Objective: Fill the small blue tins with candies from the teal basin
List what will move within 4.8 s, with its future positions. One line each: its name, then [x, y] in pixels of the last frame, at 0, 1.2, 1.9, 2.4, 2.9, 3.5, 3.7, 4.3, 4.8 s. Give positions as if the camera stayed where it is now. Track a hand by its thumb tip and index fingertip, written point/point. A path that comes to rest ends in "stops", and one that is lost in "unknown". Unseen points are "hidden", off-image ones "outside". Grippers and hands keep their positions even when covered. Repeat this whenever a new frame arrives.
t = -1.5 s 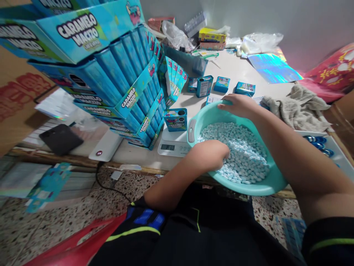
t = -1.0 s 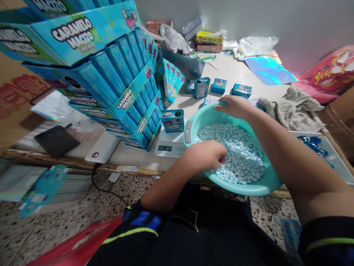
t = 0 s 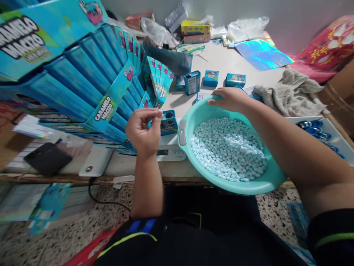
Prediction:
left hand: [161, 113]/[158, 114] [167, 114]/[169, 117] [161, 113]/[159, 115] [161, 113]/[159, 114] [163, 113]/[164, 114] [160, 113]/[160, 112] [152, 111]/[151, 109] stops

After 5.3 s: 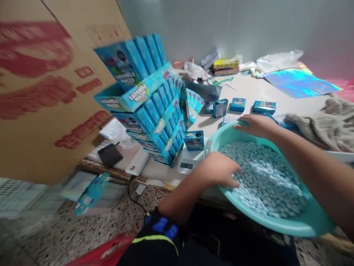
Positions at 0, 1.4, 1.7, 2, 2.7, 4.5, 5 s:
small blue candy tin: [194, 140] [194, 140] [194, 140] [192, 138] [188, 138] [106, 81] [109, 84]
left hand: [239, 187]/[238, 176] [243, 178]/[248, 180] [243, 169]/[246, 162] [207, 139]/[199, 132] [205, 142]/[185, 122] [129, 92]/[83, 48] [130, 98]/[123, 104]
right hand: [232, 127]/[235, 124] [233, 126]/[237, 122] [232, 126]/[236, 122] [230, 126]/[233, 123] [229, 126]/[233, 125] [242, 124]/[235, 126] unknown

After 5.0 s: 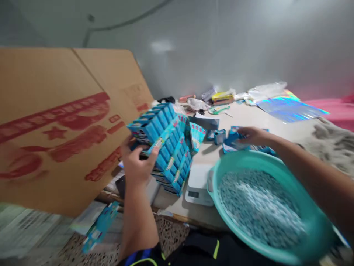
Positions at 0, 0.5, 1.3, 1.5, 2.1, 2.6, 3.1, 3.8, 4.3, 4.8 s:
small blue candy tin: hidden [247, 165] [238, 161] [240, 162] [235, 159] [237, 164] [240, 168] [240, 168] [242, 169] [243, 168]
handful of pale blue candies: hidden hidden hidden hidden hidden [260, 160] [251, 158] [251, 161] [254, 165] hidden

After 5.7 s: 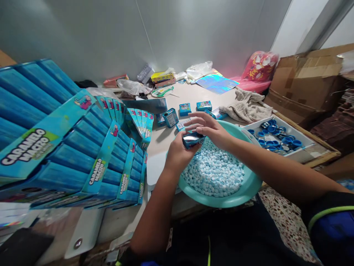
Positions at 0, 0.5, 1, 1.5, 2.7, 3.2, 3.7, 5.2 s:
small blue candy tin: [192, 140] [191, 138] [190, 139] [188, 138] [183, 135] [185, 136] [187, 137] [197, 147]
left hand: [201, 144]/[192, 135] [199, 141]/[189, 133] [199, 141]/[188, 133] [196, 139]/[185, 131] [192, 134]/[179, 128] [193, 136]/[181, 128] [195, 138]/[184, 130] [204, 148]/[193, 138]
right hand: [194, 129]/[188, 118] [197, 124]/[194, 109] [192, 130]/[192, 131] [192, 125]/[190, 130] [201, 189]/[184, 162] [212, 193]/[187, 172] unknown

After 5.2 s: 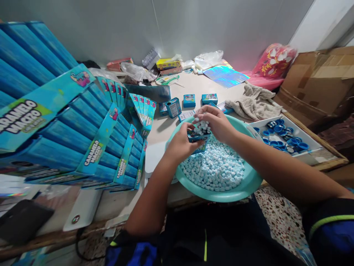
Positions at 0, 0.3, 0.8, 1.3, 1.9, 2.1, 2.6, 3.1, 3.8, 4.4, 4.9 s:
small blue candy tin: [197, 139] [196, 137] [195, 135] [192, 133] [191, 129] [191, 130] [185, 125] [143, 141] [154, 148] stops
left hand: [204, 141]/[194, 130] [203, 140]/[194, 130] [201, 138]/[198, 127] [196, 132]/[187, 127] [195, 132]/[195, 126] [196, 133]/[195, 125] [194, 126]/[183, 115] [143, 137]/[134, 127] [143, 132]/[141, 128] [126, 136]/[129, 128] [128, 132]/[139, 132]
right hand: [197, 117]/[200, 115] [199, 116]/[199, 116] [201, 112]/[194, 112] [197, 120]/[196, 121] [201, 120]/[194, 117] [199, 121]/[194, 117] [200, 111]/[193, 116] [180, 163]/[178, 153] [195, 163]/[192, 159] [201, 156]/[197, 159] [201, 158]/[197, 158]

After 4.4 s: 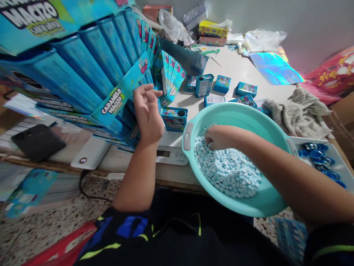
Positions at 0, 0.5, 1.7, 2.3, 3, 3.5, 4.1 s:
small blue candy tin: [174, 120] [174, 120] [174, 119] [187, 106] [167, 108] [172, 121] [171, 121]
few pale blue candies: hidden hidden [215, 117] [222, 107] [218, 109] stops
left hand: [151, 93]/[153, 87] [154, 90]/[162, 95] [175, 124]/[173, 101] [191, 107]/[178, 95] [170, 107]/[155, 85] [166, 123]/[170, 112] [155, 116]/[167, 95]
right hand: [215, 148]/[209, 148] [214, 149]/[209, 148] [211, 123]/[208, 122] [216, 111]/[215, 111] [213, 113]/[211, 112] [213, 115]/[213, 114] [213, 116]/[212, 115]

